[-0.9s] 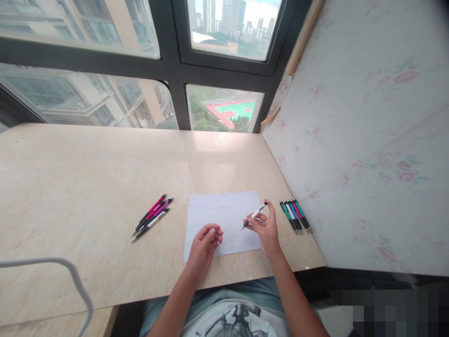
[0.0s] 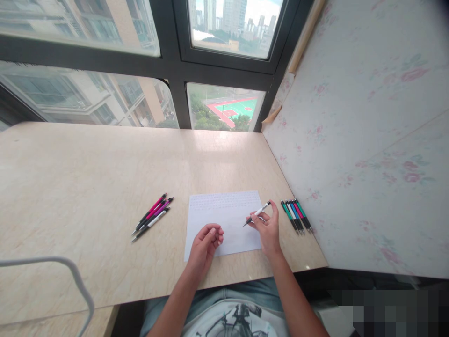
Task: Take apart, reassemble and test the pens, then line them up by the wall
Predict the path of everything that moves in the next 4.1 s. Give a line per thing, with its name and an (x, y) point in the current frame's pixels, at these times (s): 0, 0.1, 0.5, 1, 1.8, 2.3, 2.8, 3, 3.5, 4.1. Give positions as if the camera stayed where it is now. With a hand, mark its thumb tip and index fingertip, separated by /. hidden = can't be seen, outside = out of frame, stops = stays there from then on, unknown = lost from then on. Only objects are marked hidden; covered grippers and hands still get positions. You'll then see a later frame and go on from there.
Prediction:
white click pen with black grip: (257, 213) (257, 213) (261, 213) (265, 207) (261, 205) (262, 205) (268, 203) (272, 201) (262, 216) (261, 225)
right hand: (255, 215)/(271, 201) (255, 215)/(271, 201) (255, 213)/(264, 203) (253, 198)/(250, 204) (251, 199)/(256, 211) (252, 198)/(256, 209) (257, 197)/(257, 205) (262, 195)/(259, 201) (260, 211)/(260, 210) (262, 218)/(267, 205)

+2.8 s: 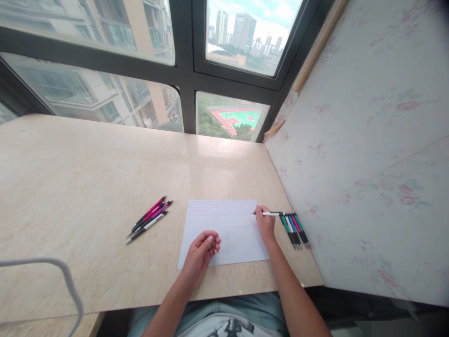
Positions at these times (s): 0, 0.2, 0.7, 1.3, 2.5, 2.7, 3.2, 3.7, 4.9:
white click pen with black grip: (267, 213) (271, 212) (260, 226) (260, 236) (258, 233) (258, 232) (258, 231) (281, 227) (285, 226)
right hand: (257, 206)/(256, 215) (262, 205)/(258, 211) (259, 221)/(258, 220) (261, 229)/(266, 215) (257, 231)/(255, 229) (259, 231)/(257, 230) (260, 235)/(261, 239) (284, 231)/(284, 233) (287, 231)/(289, 233)

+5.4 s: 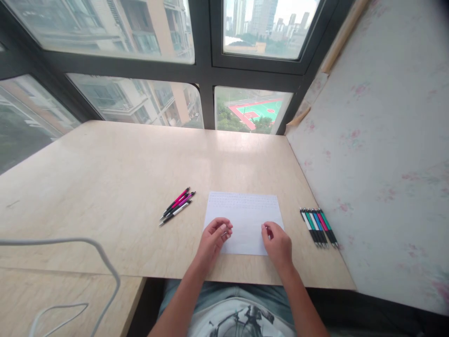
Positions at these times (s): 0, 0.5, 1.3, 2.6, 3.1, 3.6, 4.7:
white click pen with black grip: (176, 213) (180, 209) (218, 226) (234, 236) (235, 229) (235, 226) (228, 223)
small metal pen tip cone: hidden hidden hidden hidden (255, 234) (256, 231) (251, 221)
left hand: (226, 226)/(227, 224) (182, 213)/(184, 210) (213, 221)/(216, 218) (241, 238)/(241, 237) (241, 231)/(242, 230) (240, 229)/(242, 227) (233, 225)/(235, 223)
right hand: (266, 228)/(264, 229) (275, 228)/(273, 229) (275, 230)/(268, 230) (254, 238)/(252, 252) (258, 233)/(253, 245) (256, 230)/(254, 236) (256, 223)/(251, 222)

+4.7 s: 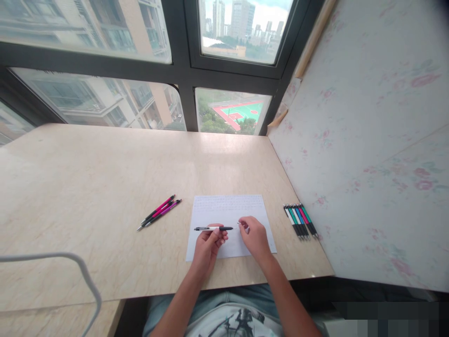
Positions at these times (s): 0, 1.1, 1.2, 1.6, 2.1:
small metal pen tip cone: (238, 223) (223, 220) stops
black pen grip sleeve: (225, 228) (233, 234) (234, 235) (235, 224) (225, 219)
left hand: (220, 230)/(222, 228) (226, 234)/(227, 231) (223, 233)/(225, 231) (210, 230)/(212, 228) (210, 231)/(213, 229)
right hand: (243, 225)/(238, 224) (235, 237)/(232, 238) (238, 238)/(236, 239) (238, 227)/(236, 227) (236, 218)/(231, 226)

